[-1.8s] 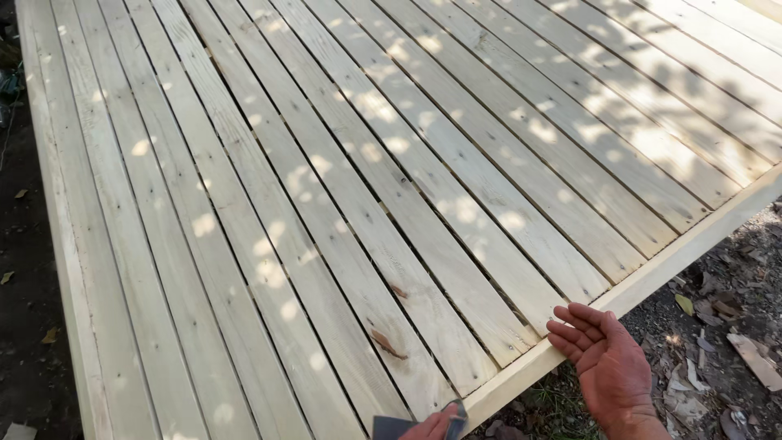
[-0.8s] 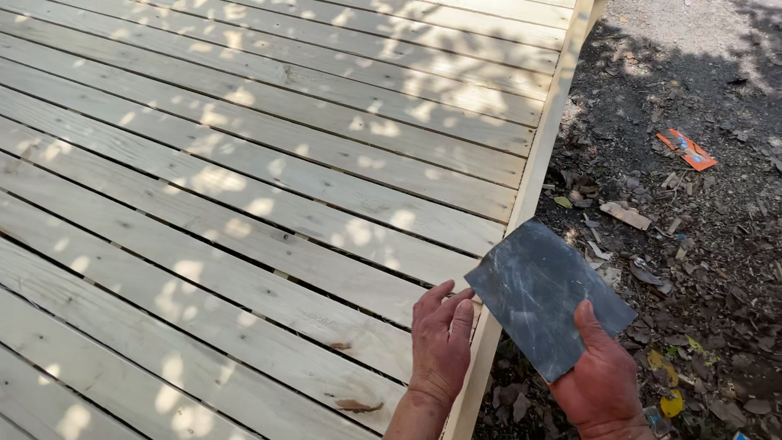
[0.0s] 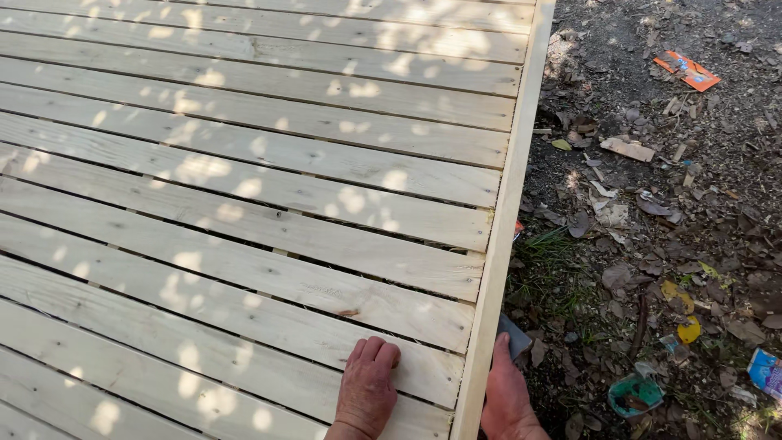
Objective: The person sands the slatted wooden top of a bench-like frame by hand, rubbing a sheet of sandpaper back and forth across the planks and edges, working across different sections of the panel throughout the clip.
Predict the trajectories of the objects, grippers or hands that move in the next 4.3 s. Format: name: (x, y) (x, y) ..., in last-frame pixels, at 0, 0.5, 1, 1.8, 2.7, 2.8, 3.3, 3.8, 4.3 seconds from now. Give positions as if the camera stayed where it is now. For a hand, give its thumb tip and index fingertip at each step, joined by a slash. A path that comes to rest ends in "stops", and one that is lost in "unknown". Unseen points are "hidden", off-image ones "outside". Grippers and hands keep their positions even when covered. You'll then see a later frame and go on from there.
dark gray sandpaper sheet: (512, 339) (500, 359) (475, 401) (490, 345) (504, 266) (495, 311) (493, 312) (501, 247) (508, 209)
left hand: (381, 374)/(393, 362) (508, 242)/(505, 219) (465, 273)/(449, 236) (470, 269)/(453, 232) (468, 268)/(452, 231) (470, 265)/(453, 227) (472, 259)/(455, 223) (471, 264)/(456, 228) (466, 275)/(453, 237)
right hand: (504, 326)/(469, 327) (496, 340)/(460, 341) (482, 347)/(449, 351) (489, 322)/(464, 330) (484, 279)/(499, 248) (482, 312)/(490, 271) (472, 326)/(499, 284) (478, 278)/(500, 249) (481, 245)/(510, 213)

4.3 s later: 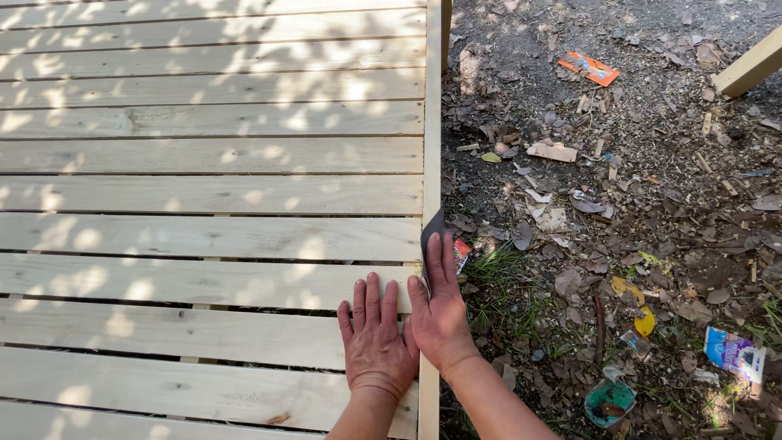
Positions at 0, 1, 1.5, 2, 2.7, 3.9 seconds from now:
dark gray sandpaper sheet: (431, 248) (456, 264) (453, 288) (451, 280) (457, 243) (439, 304)
left hand: (408, 321)/(387, 282) (418, 210)/(400, 180) (415, 222)/(399, 190) stops
right hand: (412, 293)/(435, 251) (447, 259)/(433, 255) (444, 259)/(413, 269) (442, 251)/(409, 264) (451, 241)/(418, 255) (433, 276)/(414, 274)

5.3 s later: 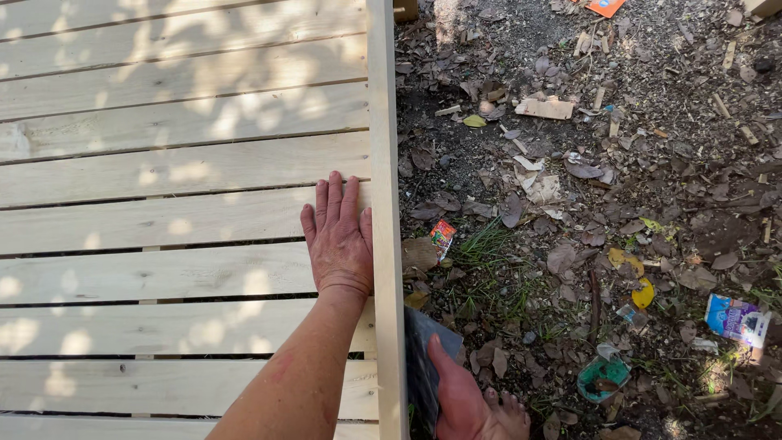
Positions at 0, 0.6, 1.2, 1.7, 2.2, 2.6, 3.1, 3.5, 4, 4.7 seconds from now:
dark gray sandpaper sheet: (430, 361) (425, 371) (426, 294) (425, 219) (426, 175) (426, 145) (439, 156) (440, 122) (375, 66) (430, 172)
left hand: (366, 210)/(350, 177) (369, 219)/(350, 183) (373, 233)/(352, 193) (373, 247)/(354, 211) (374, 207)/(360, 170) (382, 164)/(356, 117) (376, 142)/(360, 104) (406, 110)/(423, 88) (410, 84)/(412, 47) (465, 167)/(461, 139)
right hand: (438, 320)/(397, 329) (429, 322)/(391, 333) (419, 256)/(387, 267) (418, 214)/(389, 232) (418, 183)/(411, 195) (410, 130)/(382, 147) (441, 133)/(421, 117) (492, 108)/(461, 99) (355, 36)/(344, 26) (552, 133)/(552, 137)

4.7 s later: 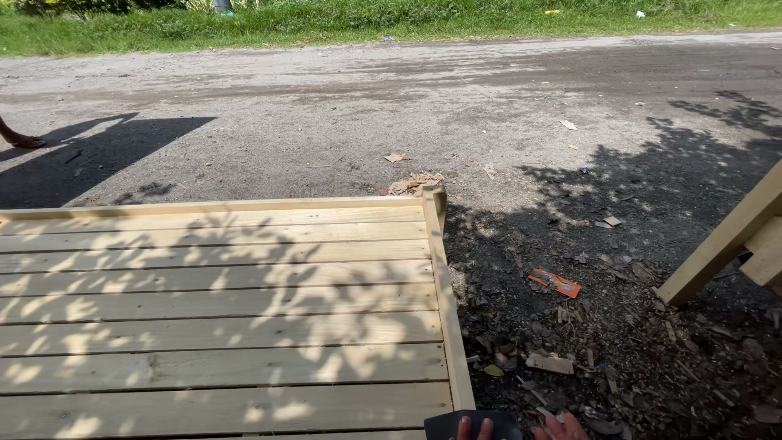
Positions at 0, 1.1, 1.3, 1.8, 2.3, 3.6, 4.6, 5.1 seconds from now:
dark gray sandpaper sheet: (473, 427) outside outside outside outside (376, 430) outside outside
left hand: (504, 423)/(498, 396) outside outside outside outside outside/(406, 423) outside outside
right hand: (569, 394)/(567, 397) (564, 413)/(518, 385) (539, 415)/(500, 390) (532, 419)/(503, 399) (539, 423)/(513, 400) (534, 424)/(513, 409) outside/(437, 438) outside/(446, 439)

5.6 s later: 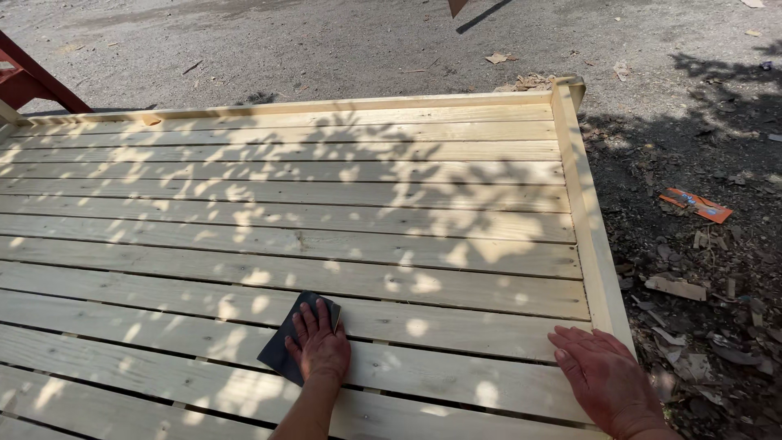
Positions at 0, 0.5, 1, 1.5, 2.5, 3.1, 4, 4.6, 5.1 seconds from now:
dark gray sandpaper sheet: (301, 337) (378, 339) (494, 365) (414, 321) (273, 309) (252, 307) (413, 326) (435, 330) (384, 327)
left hand: (354, 323)/(334, 296) (412, 352)/(407, 316) (499, 388)/(509, 353) (409, 344)/(419, 339) (298, 327)/(297, 322) (282, 326)/(280, 321) (425, 356)/(427, 353) (461, 357)/(459, 359) (420, 350)/(420, 345)
right hand: (560, 351)/(552, 332) (563, 347)/(555, 331) (570, 352)/(564, 339) (575, 360)/(570, 344) (576, 372)/(573, 359) (513, 402)/(505, 355) (485, 404)/(465, 356) (567, 349)/(568, 318) (600, 333)/(585, 310)

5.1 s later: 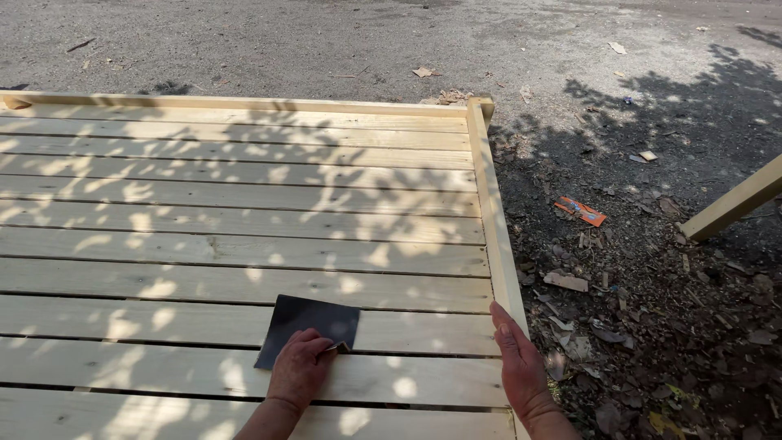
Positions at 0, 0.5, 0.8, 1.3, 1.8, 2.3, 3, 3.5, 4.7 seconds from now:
dark gray sandpaper sheet: (307, 334) (401, 353) (255, 376) (301, 330) (403, 292) (341, 291) (356, 293) (272, 289) (454, 296)
left hand: (344, 353)/(344, 349) (420, 381)/(420, 376) (308, 363)/(308, 359) (321, 341)/(327, 330) (415, 320)/(423, 317) (362, 321)/(366, 319) (376, 319)/(381, 315) (295, 313)/(305, 308) (469, 324)/(475, 324)
right hand: (504, 324)/(493, 304) (496, 324)/(485, 308) (487, 324)/(476, 309) (477, 333)/(470, 316) (472, 343)/(468, 326) (470, 337)/(465, 326) (464, 350)/(461, 332) (467, 346)/(466, 326) (507, 321)/(507, 301)

